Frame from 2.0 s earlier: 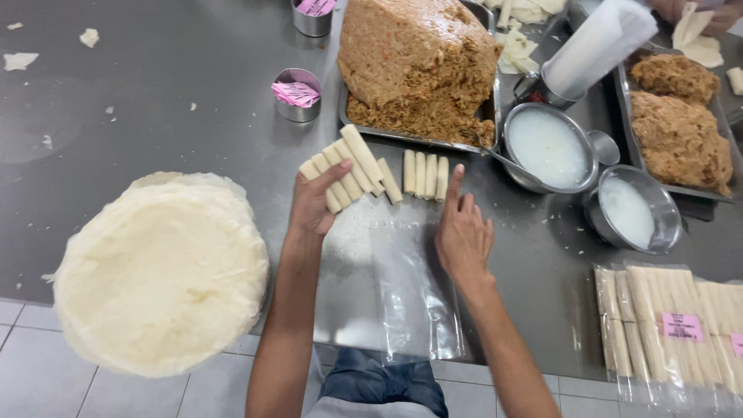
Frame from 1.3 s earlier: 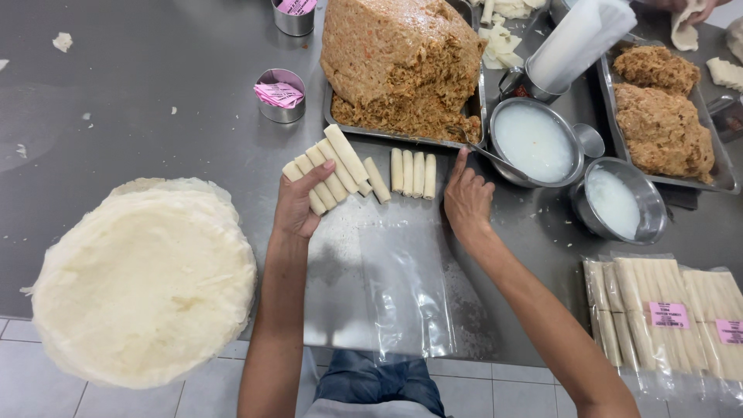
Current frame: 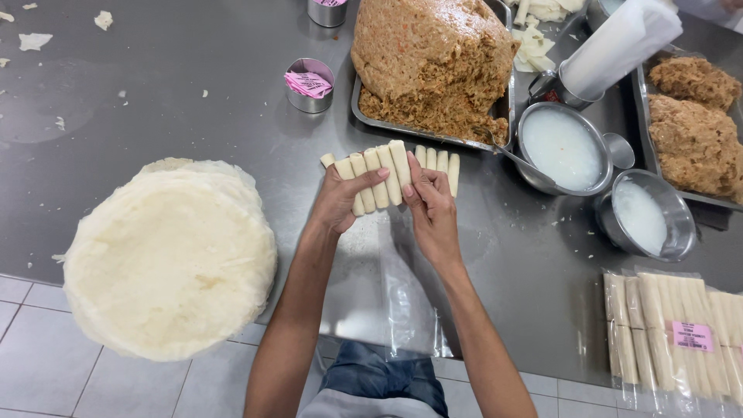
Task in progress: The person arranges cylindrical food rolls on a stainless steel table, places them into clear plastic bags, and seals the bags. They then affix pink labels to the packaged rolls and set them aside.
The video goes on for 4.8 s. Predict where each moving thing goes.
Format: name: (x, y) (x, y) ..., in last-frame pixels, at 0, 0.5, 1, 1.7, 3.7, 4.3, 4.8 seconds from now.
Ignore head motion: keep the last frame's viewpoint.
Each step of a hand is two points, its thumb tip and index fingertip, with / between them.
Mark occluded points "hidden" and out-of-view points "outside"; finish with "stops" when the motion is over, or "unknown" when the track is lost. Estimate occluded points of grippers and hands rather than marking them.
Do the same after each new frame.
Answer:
bunch of spring rolls: (373, 178) (325, 157) (331, 161) (362, 172) hidden (445, 363) (455, 348)
clear plastic bag: (416, 297) (416, 297) (416, 297) (416, 297) (416, 297) (424, 284) (430, 276)
left hand: (392, 173)/(383, 161) (340, 134)/(329, 133) (342, 149)/(333, 143) (373, 168)/(367, 157) (398, 350)/(393, 356) (403, 339)/(384, 343) (400, 333)/(395, 345)
right hand: (410, 187)/(413, 156) (393, 158)/(406, 126) (374, 154)/(375, 137) (403, 176)/(402, 145) unknown

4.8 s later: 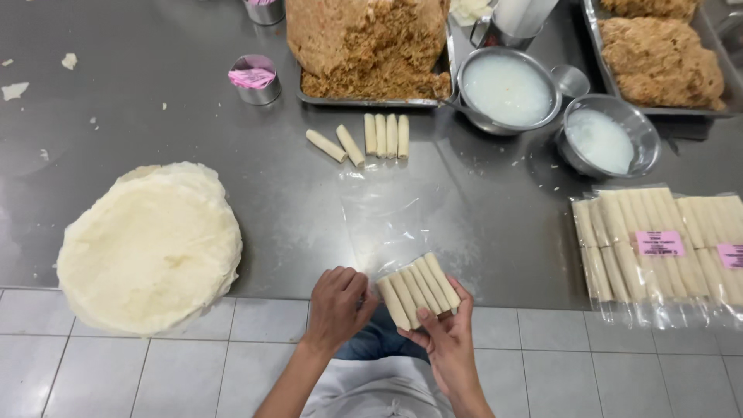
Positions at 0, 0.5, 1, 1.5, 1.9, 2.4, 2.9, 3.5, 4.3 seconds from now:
bunch of spring rolls: (418, 291) (402, 277) (391, 253) (400, 223) (385, 218) (475, 198) (420, 173) (503, 180) (391, 303)
clear plastic bag: (385, 230) (375, 229) (374, 235) (368, 202) (381, 208) (474, 182) (424, 166) (496, 212) (416, 307)
left hand: (363, 286)/(358, 297) (368, 295)/(360, 304) (375, 302)/(370, 312) (414, 238)/(417, 257) (455, 274)/(440, 274) (408, 269)/(419, 272) (443, 253)/(448, 254) (424, 294)/(427, 286) (393, 276)/(395, 279)
right hand: (423, 309)/(446, 277) (409, 300)/(427, 269) (395, 278)/(427, 245) (409, 294)/(417, 255) (407, 285)/(421, 236) (453, 239)/(529, 216) (403, 226)/(457, 186) (461, 232)/(566, 200) unknown

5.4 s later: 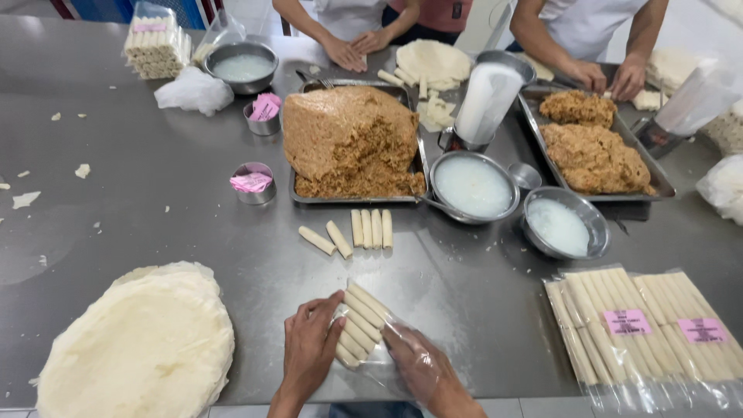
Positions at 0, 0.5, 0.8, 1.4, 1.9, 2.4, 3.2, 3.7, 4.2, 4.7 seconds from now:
bunch of spring rolls: (362, 324) (372, 330) (372, 330) (371, 325) (362, 318) (359, 322) (360, 319) (359, 322) (364, 302) (361, 307)
clear plastic bag: (385, 344) (396, 351) (391, 349) (388, 343) (380, 339) (380, 344) (379, 343) (378, 345) (377, 330) (385, 338)
left hand: (342, 314)/(340, 288) (356, 322)/(357, 300) (355, 321)/(356, 299) (351, 321)/(355, 298) (342, 319)/(345, 296) (337, 326)/(337, 301) (335, 338)/(344, 296) (336, 336)/(337, 294) (341, 317)/(346, 281) (338, 228)/(336, 221)
right hand: (389, 344)/(384, 320) (384, 402)/(384, 365) (403, 383)/(394, 362) (384, 364)/(383, 358) (380, 369)/(364, 356) (395, 367)/(385, 341) (384, 373)/(365, 353) (386, 371)/(370, 352) (371, 368)/(357, 347) (391, 238)/(385, 232)

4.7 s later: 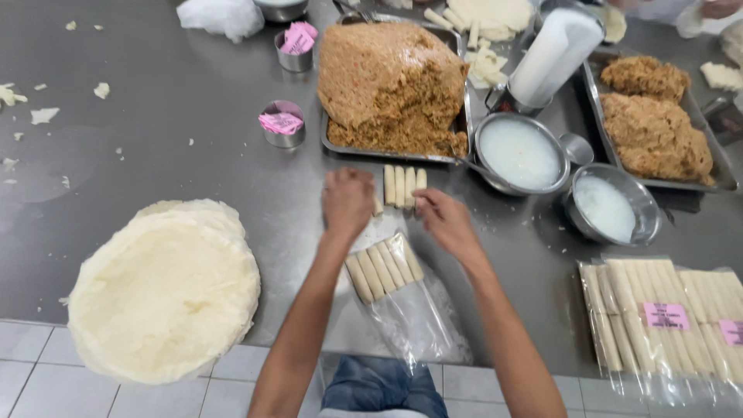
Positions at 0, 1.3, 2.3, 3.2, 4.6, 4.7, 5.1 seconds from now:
bunch of spring rolls: (404, 186) (402, 199) (375, 198) (334, 194) (318, 186) (331, 186) (388, 216)
single spring roll: (376, 206) (376, 206) hidden (367, 183) (325, 177) (338, 178) (398, 212)
left hand: (370, 184)/(367, 176) (398, 192)/(396, 186) (385, 179)/(389, 165) (349, 179)/(343, 172) (328, 169)/(331, 162) (341, 173)/(344, 165) (413, 208)/(411, 205)
right hand: (424, 200)/(418, 193) (411, 207)/(425, 194) (377, 221)/(382, 175) (370, 194)/(374, 181) (404, 215)/(412, 204) (416, 210)/(423, 202) (430, 218)/(439, 213)

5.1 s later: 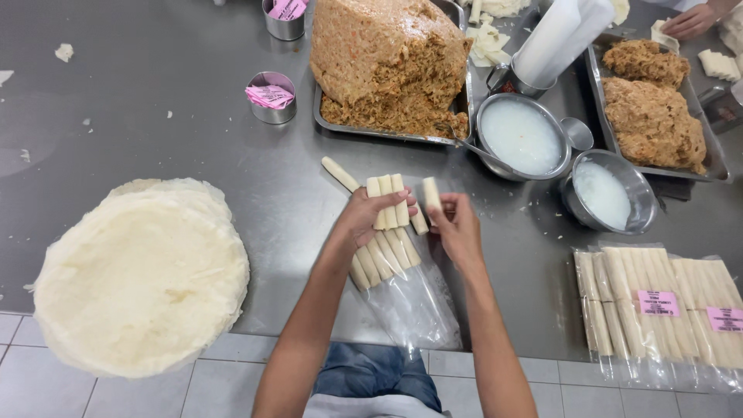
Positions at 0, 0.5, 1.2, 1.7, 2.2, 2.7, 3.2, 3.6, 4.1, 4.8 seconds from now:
bunch of spring rolls: (388, 202) (393, 196) (320, 169) (359, 175) (348, 169) (378, 180) (385, 183) (385, 182) (453, 228) (450, 416)
single spring roll: (340, 174) (340, 174) (358, 150) (379, 164) (365, 154) (397, 172) (403, 174) (405, 169) (594, 298) (477, 406)
single spring roll: (401, 200) (402, 195) (324, 164) (358, 176) (348, 170) (374, 182) (380, 187) (382, 185) (449, 235) outside
left hand: (415, 195)/(411, 191) (415, 192)/(410, 181) (335, 156)/(324, 149) (376, 172)/(367, 162) (366, 158)/(357, 150) (393, 180)/(384, 168) (398, 183)/(391, 168) (404, 185)/(397, 168) (464, 220)/(455, 164) (416, 370)/(387, 369)
right hand: (430, 204)/(439, 199) (419, 198)/(423, 176) (366, 163)/(366, 150) (390, 176)/(389, 149) (413, 204)/(424, 189) (413, 179)/(412, 154) (419, 181)/(421, 151) (415, 192)/(424, 151) (456, 260)/(506, 206) outside/(469, 370)

